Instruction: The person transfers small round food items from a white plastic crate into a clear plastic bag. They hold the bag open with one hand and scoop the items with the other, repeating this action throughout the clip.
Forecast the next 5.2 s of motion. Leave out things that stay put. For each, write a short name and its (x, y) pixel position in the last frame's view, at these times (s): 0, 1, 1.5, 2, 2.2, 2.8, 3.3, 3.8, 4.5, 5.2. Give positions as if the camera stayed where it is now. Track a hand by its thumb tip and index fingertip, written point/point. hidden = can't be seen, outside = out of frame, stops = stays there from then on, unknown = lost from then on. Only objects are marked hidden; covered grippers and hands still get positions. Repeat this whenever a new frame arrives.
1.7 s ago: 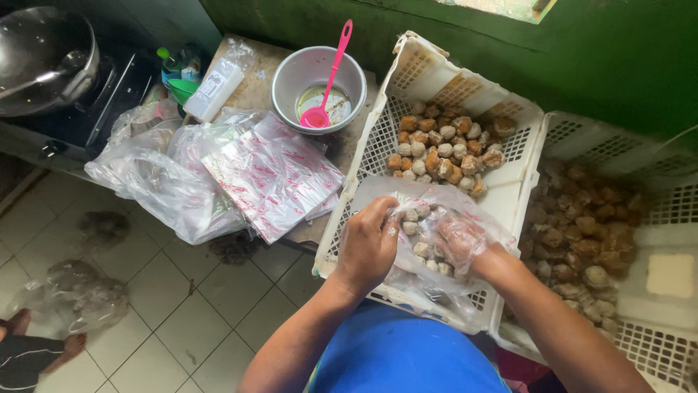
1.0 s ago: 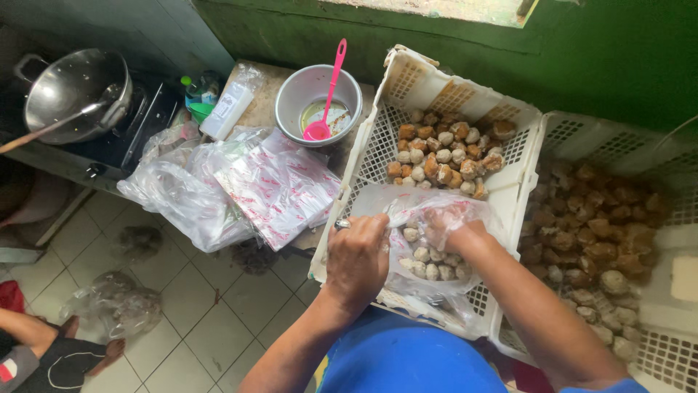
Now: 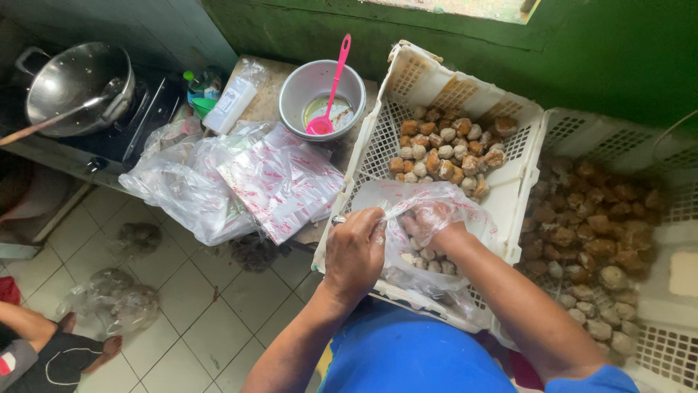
clear plastic bag with red print holding food balls: (423, 238) (423, 239) (422, 243) (421, 239) (433, 239) (427, 241) (434, 237) (433, 241) (428, 240) (440, 229)
left hand: (381, 226)/(383, 216) (376, 228)/(378, 216) (376, 240)/(376, 232) (376, 235)/(378, 226) (380, 241)/(383, 228) (382, 232)/(383, 225) (386, 232)/(390, 225) (372, 226)/(374, 218) (394, 270)/(392, 235) (388, 207)/(395, 204)
right hand: (403, 221)/(406, 209) (418, 217)/(415, 212) (419, 224)/(408, 217) (405, 228)/(404, 227) (373, 227)/(376, 222) (381, 214)/(384, 209) (367, 226)/(370, 220) (430, 239)/(438, 232) (555, 223)/(552, 209) (507, 195)/(495, 192)

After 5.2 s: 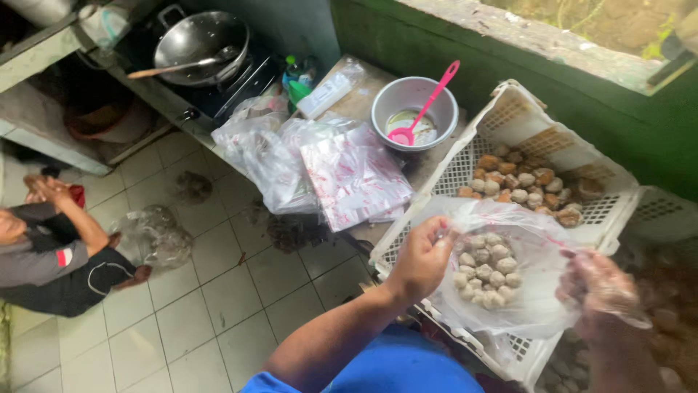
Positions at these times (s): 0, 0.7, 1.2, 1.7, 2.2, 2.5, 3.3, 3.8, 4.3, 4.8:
clear plastic bag with red print holding food balls: (496, 267) (328, 137) (332, 168) (350, 180) (342, 181) (348, 184) (346, 181) (349, 184) stops
left hand: (457, 231)/(463, 230) (259, 102)/(267, 105) (331, 232)/(332, 227) (359, 196)/(362, 159) (345, 216)/(341, 182) (353, 214)/(356, 185) (330, 226)/(332, 219) (341, 217)/(345, 193) (347, 202)/(351, 184) (347, 207)/(349, 185)
right hand: (573, 256)/(560, 249) (408, 73)/(400, 72) (363, 198)/(365, 176) (375, 252)/(381, 251) (353, 242)/(350, 221) (354, 248)/(355, 229) (363, 202)/(350, 195) (373, 230)/(355, 199) (370, 224)/(357, 202) (364, 196)/(353, 180)

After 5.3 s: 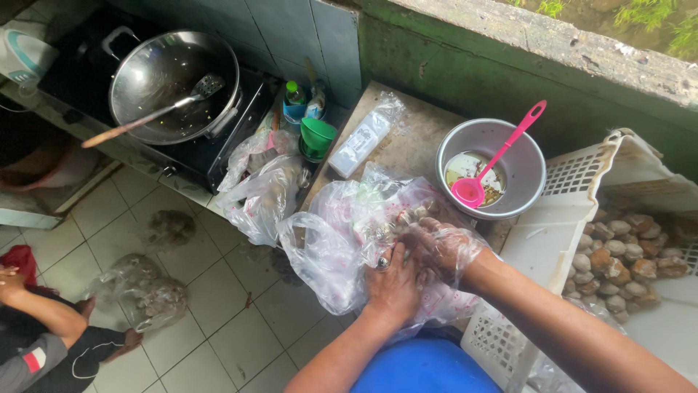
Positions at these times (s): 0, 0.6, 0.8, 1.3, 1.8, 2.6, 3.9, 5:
clear plastic bag with red print holding food balls: (414, 240) (410, 246) (412, 245) (404, 256) (408, 260) (414, 258) (371, 256) (628, 386)
left hand: (425, 275)/(415, 248) (418, 283)/(410, 251) (414, 277)/(407, 253) (388, 248)/(386, 236) (393, 254)/(405, 235) (403, 239)/(420, 219) (317, 276)/(318, 264) (581, 365)/(593, 365)
right hand: (424, 259)/(410, 227) (431, 269)/(414, 234) (427, 265)/(410, 231) (428, 271)/(402, 234) (416, 270)/(405, 231) (422, 274)/(410, 248) (444, 256)/(431, 243) outside/(690, 382)

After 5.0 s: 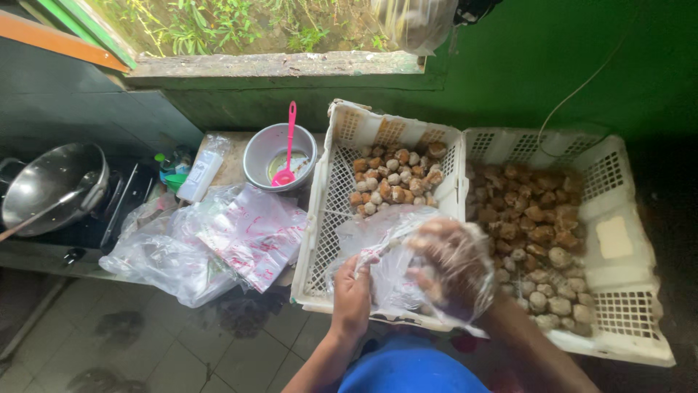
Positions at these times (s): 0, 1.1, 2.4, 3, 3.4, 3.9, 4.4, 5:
left hand: (365, 263)/(376, 260) (349, 271)/(349, 259) (353, 265)/(353, 259) (362, 261)/(369, 247) (367, 266)/(366, 244) (366, 266)/(366, 246) (364, 261)/(366, 246) (360, 261)/(366, 249)
right hand: (417, 267)/(414, 238) (480, 229)/(477, 215) (516, 227)/(519, 213) (507, 222)/(501, 217) (393, 257)/(389, 239) (500, 253)/(498, 238) (494, 258)/(490, 257) (516, 247)/(512, 239)

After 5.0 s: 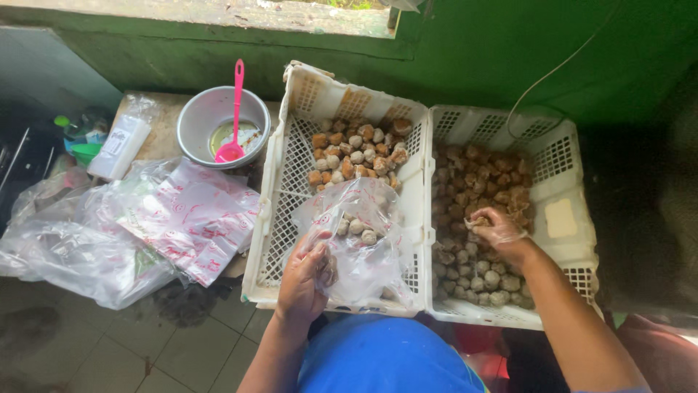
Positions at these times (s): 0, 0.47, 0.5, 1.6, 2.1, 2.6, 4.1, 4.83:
left hand: (322, 248)/(328, 235) (318, 240)/(326, 227) (318, 240)/(326, 227) (318, 245)/(327, 233) (314, 247)/(325, 236) (311, 246)/(322, 236) (313, 238)/(329, 227) (309, 239)/(325, 226)
right hand: (474, 227)/(470, 219) (356, 244)/(353, 229) (351, 242)/(350, 221) (477, 220)/(477, 215) (414, 226)/(411, 208) (495, 205)/(499, 192) (382, 237)/(375, 220) (445, 216)/(444, 208)

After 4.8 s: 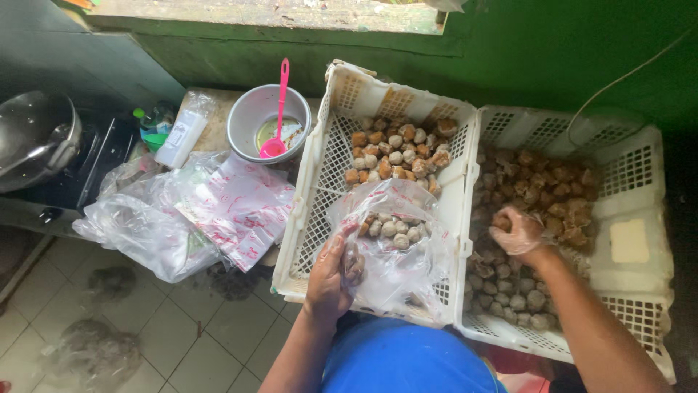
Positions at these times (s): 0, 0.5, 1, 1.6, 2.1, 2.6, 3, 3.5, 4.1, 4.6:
brown fried food piece: (502, 222) (523, 239) (489, 250) (441, 265) hidden hidden hidden hidden hidden hidden
left hand: (339, 239)/(355, 227) (338, 242)/(356, 230) (337, 238)/(354, 225) (341, 239)/(359, 227) (337, 240)/(356, 228) (331, 237)/(350, 225) (323, 237)/(342, 225) (319, 239)/(337, 227) (320, 242)/(335, 228) (330, 241)/(347, 228)
right hand: (488, 225)/(489, 216) (514, 246)/(514, 229) (484, 228)/(473, 218) (434, 272)/(423, 265) (502, 211)/(502, 203) (458, 240)/(459, 222) (463, 240)/(465, 227) (476, 232)/(483, 210) (532, 179)/(544, 165) (516, 237)/(515, 226)

